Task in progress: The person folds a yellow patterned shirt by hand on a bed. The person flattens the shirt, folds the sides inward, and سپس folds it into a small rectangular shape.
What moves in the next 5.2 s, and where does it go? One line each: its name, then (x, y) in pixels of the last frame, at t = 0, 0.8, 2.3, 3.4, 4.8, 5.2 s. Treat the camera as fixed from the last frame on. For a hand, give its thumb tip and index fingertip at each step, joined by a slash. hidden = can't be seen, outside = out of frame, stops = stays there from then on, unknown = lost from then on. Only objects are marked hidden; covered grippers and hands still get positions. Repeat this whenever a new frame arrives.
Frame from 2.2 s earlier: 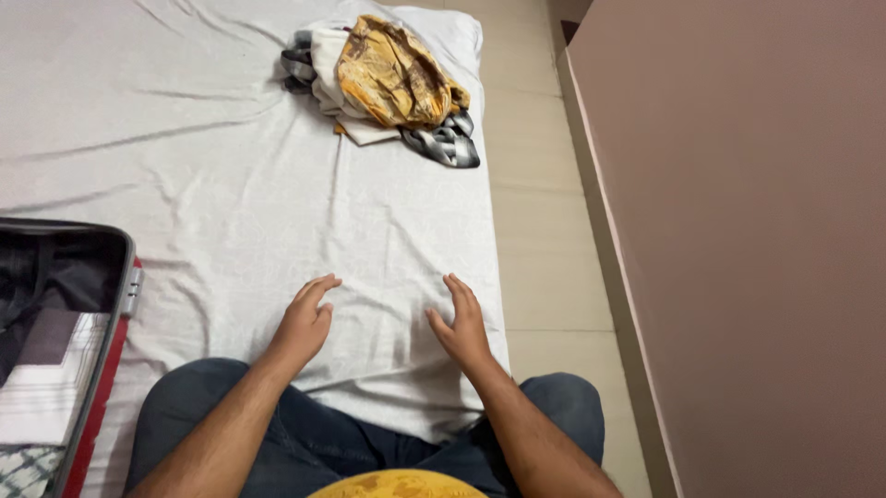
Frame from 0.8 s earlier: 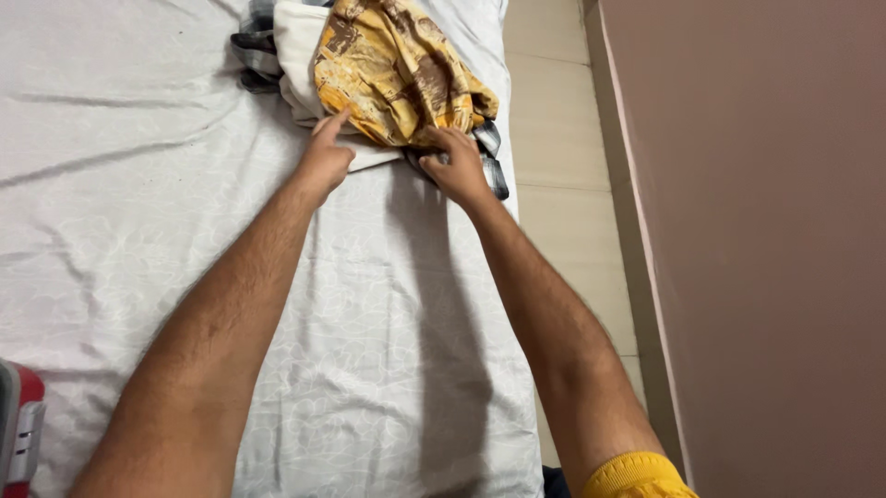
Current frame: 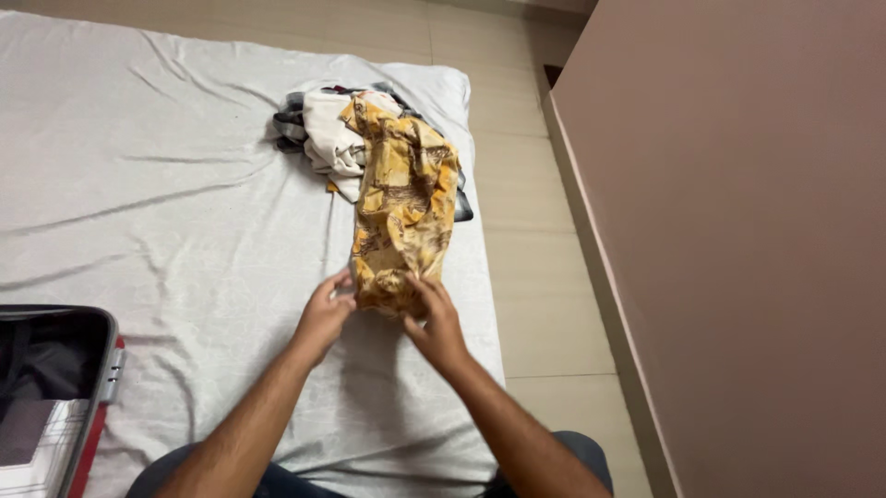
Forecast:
yellow and brown patterned garment: (401, 208) (402, 286) (390, 316) (396, 328) (382, 389) (364, 366)
left hand: (352, 305)/(350, 273) (341, 405)/(360, 392) (307, 427)/(303, 415) (338, 322)/(338, 307) (230, 361)/(241, 314) (202, 330)/(201, 299)
right hand: (405, 316)/(408, 273) (399, 427)/(414, 364) (450, 428)/(457, 439) (452, 329)/(475, 320) (555, 307)/(539, 298) (535, 322)/(539, 291)

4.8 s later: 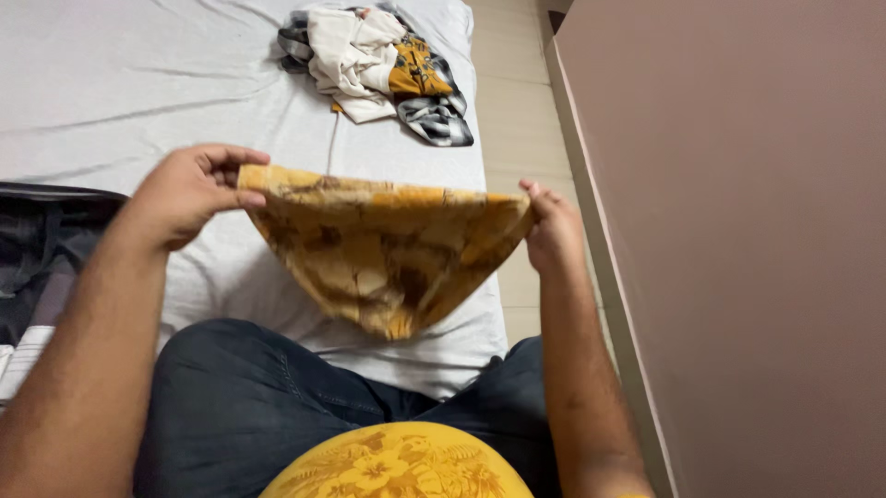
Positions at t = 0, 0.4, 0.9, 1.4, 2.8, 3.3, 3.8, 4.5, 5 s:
yellow and brown patterned garment: (388, 235) (375, 199) (374, 250) (363, 248) (367, 220) (368, 222) (375, 239) stops
left hand: (259, 199)/(266, 163) (238, 160)/(236, 134) (217, 197)/(213, 181) (221, 156)/(220, 152) (283, 264)/(259, 256) (283, 272)/(267, 263) (288, 304)/(289, 297) (279, 309)/(281, 303) (299, 295)/(300, 296)
right hand: (538, 186)/(524, 182) (520, 184)/(524, 164) (523, 242)/(528, 231) (502, 175)/(504, 182) (443, 276)/(451, 288) (448, 276)/(460, 279) (464, 291)/(476, 286) (459, 306)/(473, 307) (449, 285)/(458, 286)

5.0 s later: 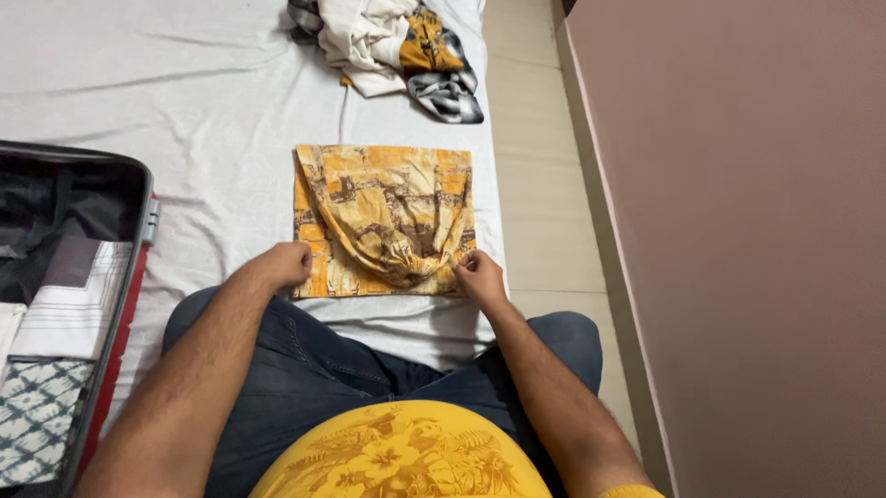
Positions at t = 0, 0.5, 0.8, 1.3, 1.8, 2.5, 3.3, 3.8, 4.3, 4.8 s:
left hand: (303, 270)/(304, 271) (368, 281)/(375, 252) (360, 275)/(356, 256) (346, 259)/(345, 250) (336, 219)/(321, 200) (311, 148)/(310, 143) (328, 193)/(303, 166) (315, 249)/(306, 214) (290, 290)/(295, 252) (297, 287)/(297, 278)
right hand: (455, 266)/(463, 267) (422, 284)/(425, 261) (417, 281)/(427, 269) (434, 276)/(428, 254) (459, 219)/(467, 212) (473, 166)/(470, 162) (461, 199)/(472, 191) (458, 242)/(464, 224) (443, 275)/(460, 249) (444, 285)/(464, 256)

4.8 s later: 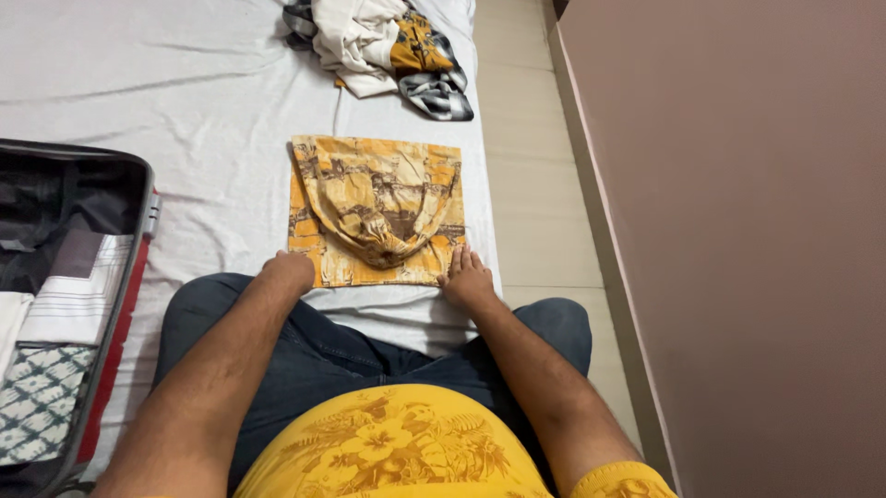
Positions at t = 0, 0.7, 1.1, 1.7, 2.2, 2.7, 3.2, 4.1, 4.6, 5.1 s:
yellow and brown patterned garment: (377, 212) (383, 212) (387, 216) (392, 218) stops
left hand: (298, 280)/(299, 273) (351, 258)/(378, 237) (360, 270)/(381, 248) (378, 278)/(376, 257) (369, 269)/(351, 264) (379, 285)/(392, 259) (385, 280)/(390, 263) (384, 246)/(382, 244) (361, 241)/(377, 234) (386, 264)/(379, 238)
right hand: (441, 276)/(459, 248) (426, 269)/(418, 239) (417, 278)/(408, 243) (419, 268)/(416, 255) (416, 271)/(411, 256) (407, 288)/(406, 257) (405, 279)/(403, 256) (425, 252)/(417, 241) (412, 233)/(420, 238) (420, 248)/(424, 241)

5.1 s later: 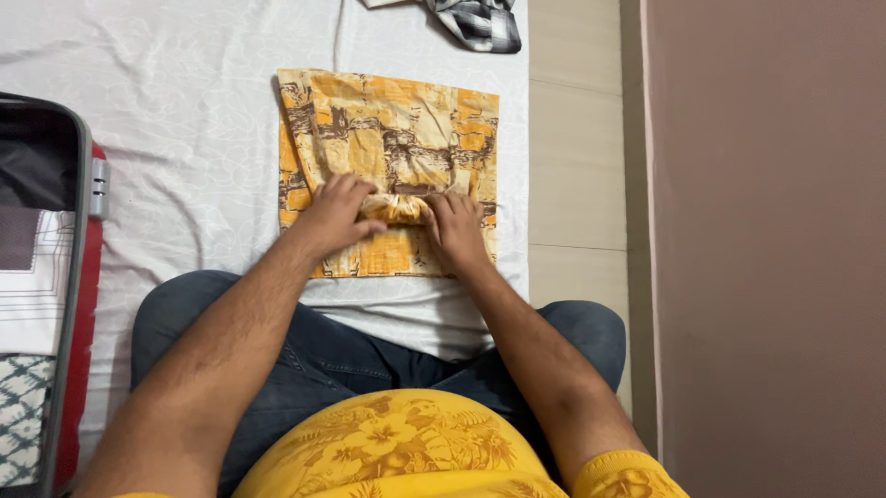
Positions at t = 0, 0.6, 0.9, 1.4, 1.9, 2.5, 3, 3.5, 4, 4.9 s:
yellow and brown patterned garment: (389, 174) (387, 172) (389, 171) (390, 175) (390, 180) (387, 106) (389, 102) (386, 107) (386, 108) (386, 122)
left hand: (382, 229)/(374, 192) (356, 226)/(359, 206) (361, 241)/(368, 214) (355, 207)/(357, 197) (345, 112)/(353, 105) outside outside (294, 181)/(279, 155) (288, 236)/(275, 242) (290, 223)/(288, 223)
right hand: (425, 209)/(431, 199) (429, 201)/(438, 208) (428, 240)/(428, 213) (436, 212)/(439, 201) (451, 124)/(455, 121) outside (482, 24)/outside (471, 179)/(482, 153) (469, 244)/(492, 257) (464, 232)/(481, 239)

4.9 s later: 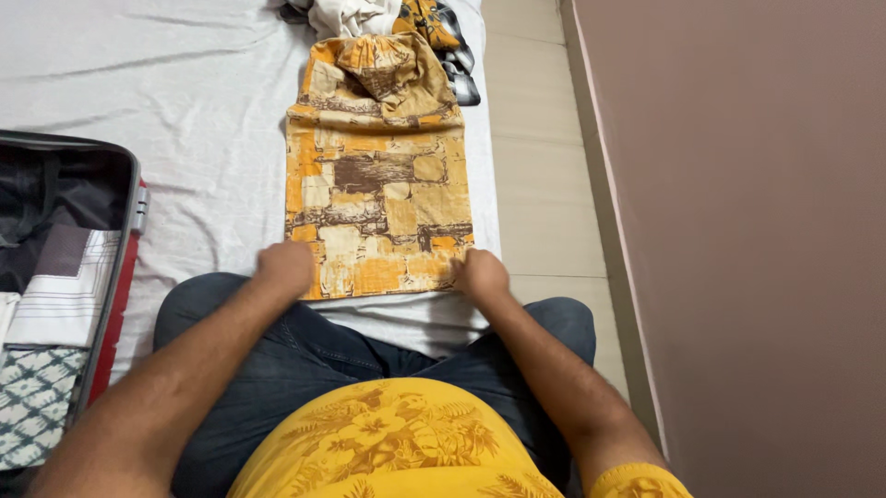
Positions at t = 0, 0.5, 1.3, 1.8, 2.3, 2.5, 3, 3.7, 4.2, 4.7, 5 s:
left hand: (301, 263)/(300, 265) (383, 281)/(383, 245) (397, 271)/(383, 240) (355, 249)/(327, 222) (340, 259)/(301, 232) (337, 278)/(297, 245) (317, 301)/(294, 291) (378, 286)/(379, 260) (381, 275)/(381, 244) (383, 262)/(382, 232) (383, 246)/(380, 217)
right hand: (452, 260)/(468, 267) (395, 271)/(395, 248) (403, 270)/(410, 241) (429, 257)/(447, 228) (446, 256)/(469, 233) (448, 262)/(472, 239) (459, 285)/(478, 258) (445, 270)/(454, 269) (394, 276)/(395, 247) (391, 262)/(391, 231) (387, 244)/(392, 214)

